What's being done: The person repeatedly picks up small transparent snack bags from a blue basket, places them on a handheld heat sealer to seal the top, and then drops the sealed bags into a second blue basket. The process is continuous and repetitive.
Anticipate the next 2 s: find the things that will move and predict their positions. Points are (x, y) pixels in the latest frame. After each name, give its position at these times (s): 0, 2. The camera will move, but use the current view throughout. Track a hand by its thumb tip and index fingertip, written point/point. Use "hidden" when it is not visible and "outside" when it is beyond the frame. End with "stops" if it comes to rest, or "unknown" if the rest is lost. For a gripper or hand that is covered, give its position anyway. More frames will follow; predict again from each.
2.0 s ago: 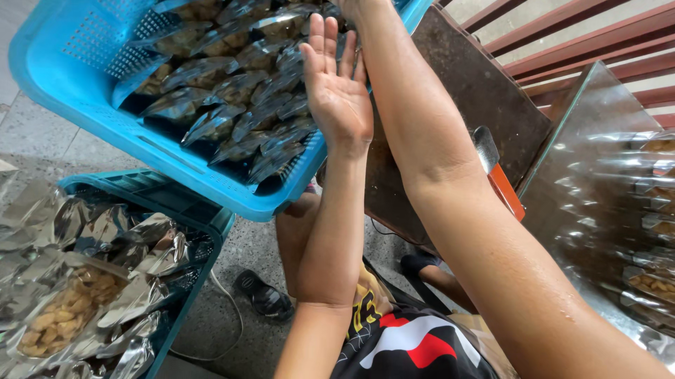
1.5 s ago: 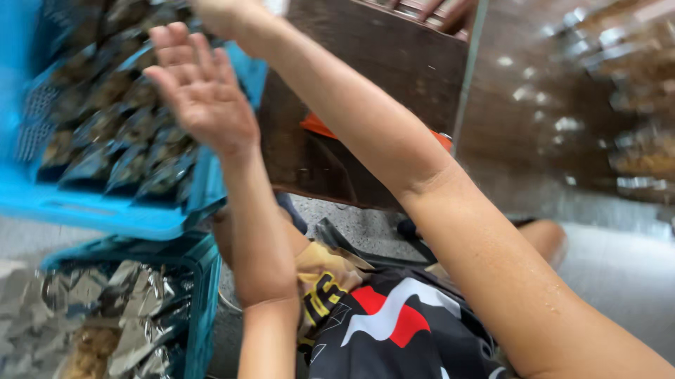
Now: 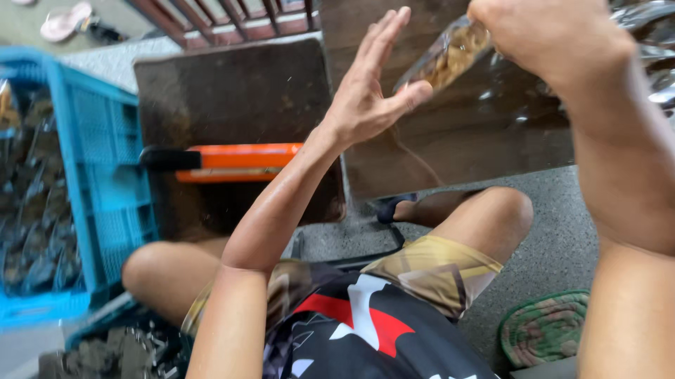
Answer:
orange heat sealer with black-handled lever: (237, 161) (216, 168)
clear snack pouch: (445, 58) (205, 213)
left hand: (422, 92)/(398, 16) (188, 202)/(221, 197)
right hand: (481, 34)/(476, 32) (179, 163)/(176, 151)

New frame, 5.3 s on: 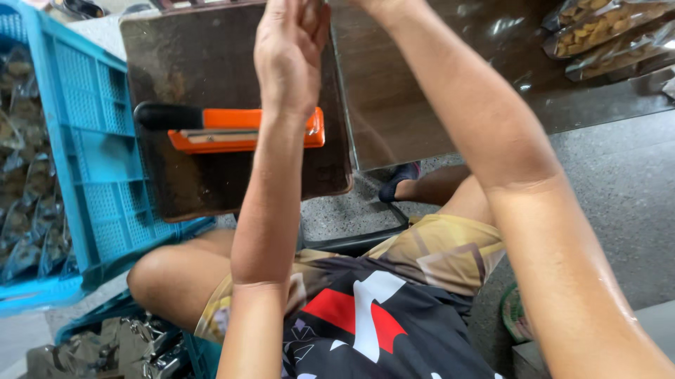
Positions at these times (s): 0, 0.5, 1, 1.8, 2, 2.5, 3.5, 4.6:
orange heat sealer with black-handled lever: (237, 127) (237, 127) (237, 127) (237, 127) (230, 142) (236, 140) (234, 144) (225, 141)
clear snack pouch: hidden hidden hidden (235, 182) (232, 183) (233, 183) (233, 185) (227, 232)
left hand: outside outside (405, 38)/outside (210, 190)/(230, 185) (203, 186)/(228, 178) (201, 184)/(227, 176) (201, 184)/(229, 180) (197, 253)/(221, 207)

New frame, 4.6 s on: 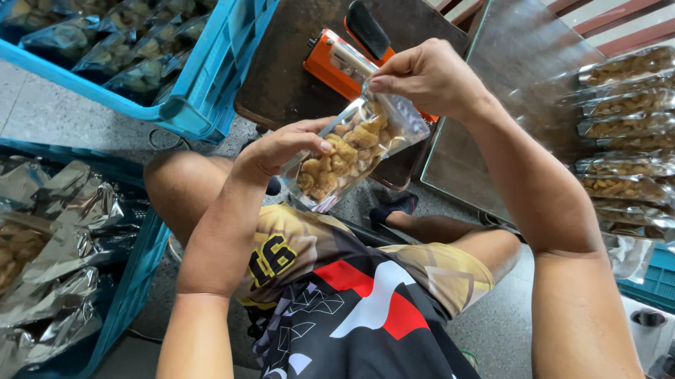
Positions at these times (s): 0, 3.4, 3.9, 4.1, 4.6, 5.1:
orange heat sealer with black-handled lever: (367, 72) (367, 72) (368, 78) (368, 80) (369, 85) (372, 83)
clear snack pouch: (350, 149) outside outside hidden hidden hidden
clear snack pouch: hidden (446, 151) (350, 116) (352, 115) stops
left hand: (325, 149)/(354, 126) (433, 158)/(437, 113) (346, 99)/(355, 103) (347, 97)/(356, 99) (352, 94)/(359, 102) (354, 92)/(361, 101)
right hand: (369, 86)/(368, 80) (491, 95)/(486, 74) unknown

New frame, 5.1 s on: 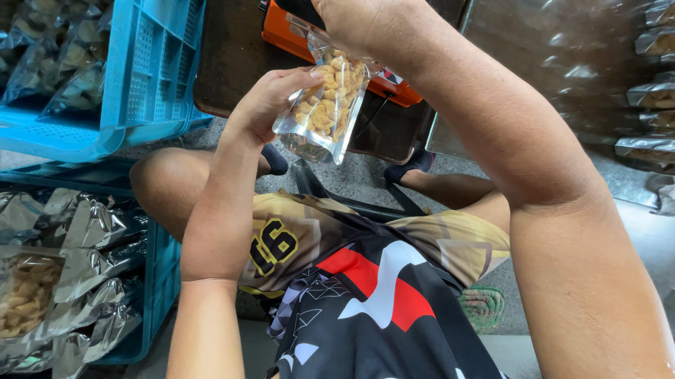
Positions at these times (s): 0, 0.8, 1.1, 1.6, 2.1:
orange heat sealer with black-handled lever: (343, 53) (347, 45) (320, 34) stops
clear snack pouch: (325, 100) (312, 117) (295, 135) outside (92, 13)
left hand: (315, 77)/(330, 80) (293, 99)/(314, 89) (250, 87)/(300, 96) (37, 45)/(49, 26) outside
right hand: (336, 44)/(333, 10) (375, 14)/outside (345, 81)/(336, 76) outside outside

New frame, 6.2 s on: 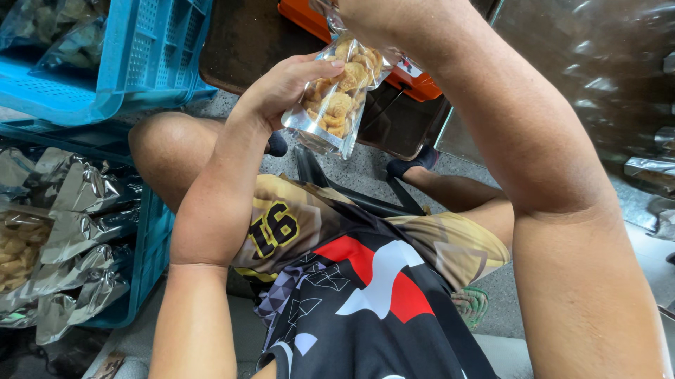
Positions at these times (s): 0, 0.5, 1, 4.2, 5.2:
orange heat sealer with black-handled lever: (364, 44) (363, 44) (363, 44) (495, 54) (357, 54)
clear snack pouch: (337, 93) (335, 93) (310, 103) hidden outside
clear snack pouch: hidden hidden hidden (649, 126) (336, 104)
left hand: (339, 65)/(353, 66) (339, 65)/(352, 70) (298, 87)/(317, 80) (594, 141)/(644, 56) (325, 97)/(338, 84)

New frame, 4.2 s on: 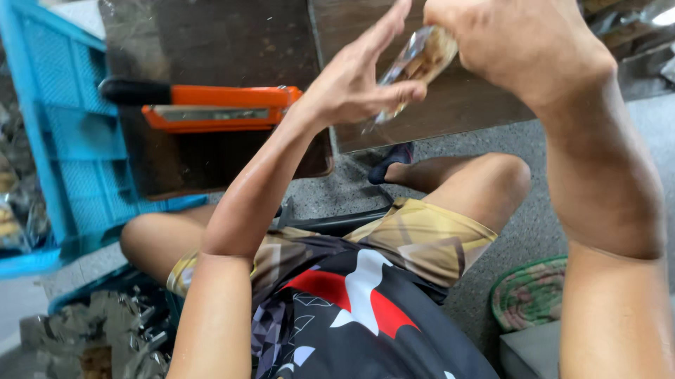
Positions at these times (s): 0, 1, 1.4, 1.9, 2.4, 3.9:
orange heat sealer with black-handled lever: (221, 107) (196, 141) (199, 136) (208, 136) stops
clear snack pouch: (413, 69) (225, 174) (221, 173) (227, 173) (228, 174) (222, 175)
left hand: (416, 95)/(401, 7) (207, 177)/(224, 158) (202, 170)/(222, 156) (206, 168)/(227, 151) (208, 169)/(230, 152) (201, 173)/(222, 154)
right hand: (441, 33)/(431, 33) (218, 106)/(165, 96) (215, 107)/(172, 96) (208, 119)/(180, 101) (219, 123)/(186, 105) (213, 120)/(202, 111)

